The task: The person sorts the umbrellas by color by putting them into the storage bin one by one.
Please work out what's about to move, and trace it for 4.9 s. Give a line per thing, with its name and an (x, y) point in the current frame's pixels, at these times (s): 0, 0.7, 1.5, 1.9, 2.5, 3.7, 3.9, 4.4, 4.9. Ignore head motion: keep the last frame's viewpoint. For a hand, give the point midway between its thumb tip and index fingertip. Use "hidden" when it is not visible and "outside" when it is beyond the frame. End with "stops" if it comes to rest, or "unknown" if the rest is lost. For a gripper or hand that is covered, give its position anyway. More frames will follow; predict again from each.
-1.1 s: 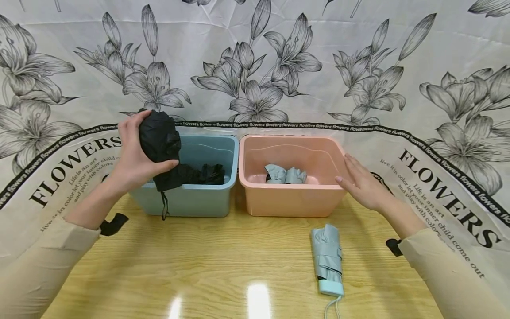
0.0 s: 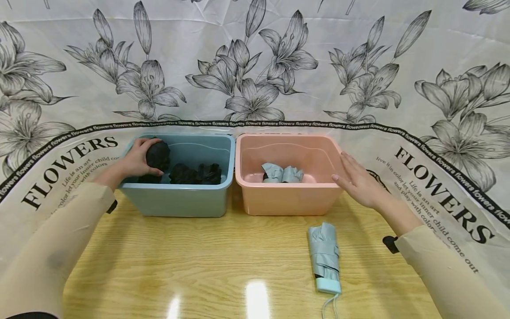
black folded umbrella: (156, 161) (159, 171) stops
left hand: (171, 155) (173, 170) (173, 156) (195, 162) (289, 208) (337, 240) stops

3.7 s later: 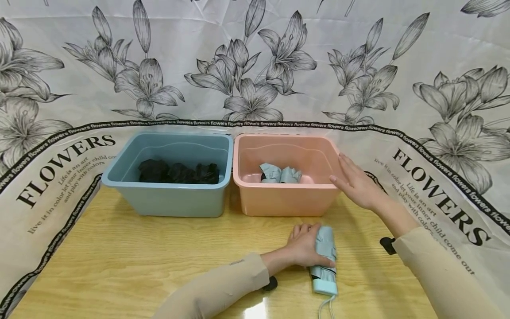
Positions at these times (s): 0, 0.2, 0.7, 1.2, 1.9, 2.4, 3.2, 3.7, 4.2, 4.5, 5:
light blue folded umbrella: (324, 258) (324, 258) (324, 258) (320, 259) (311, 241) (282, 191) (256, 149) (264, 163) (267, 172) (264, 175) (260, 175)
left hand: (334, 241) (335, 241) (335, 241) (332, 239) (322, 219) (292, 173) (263, 133) (275, 154) (279, 170) (275, 170) (274, 168)

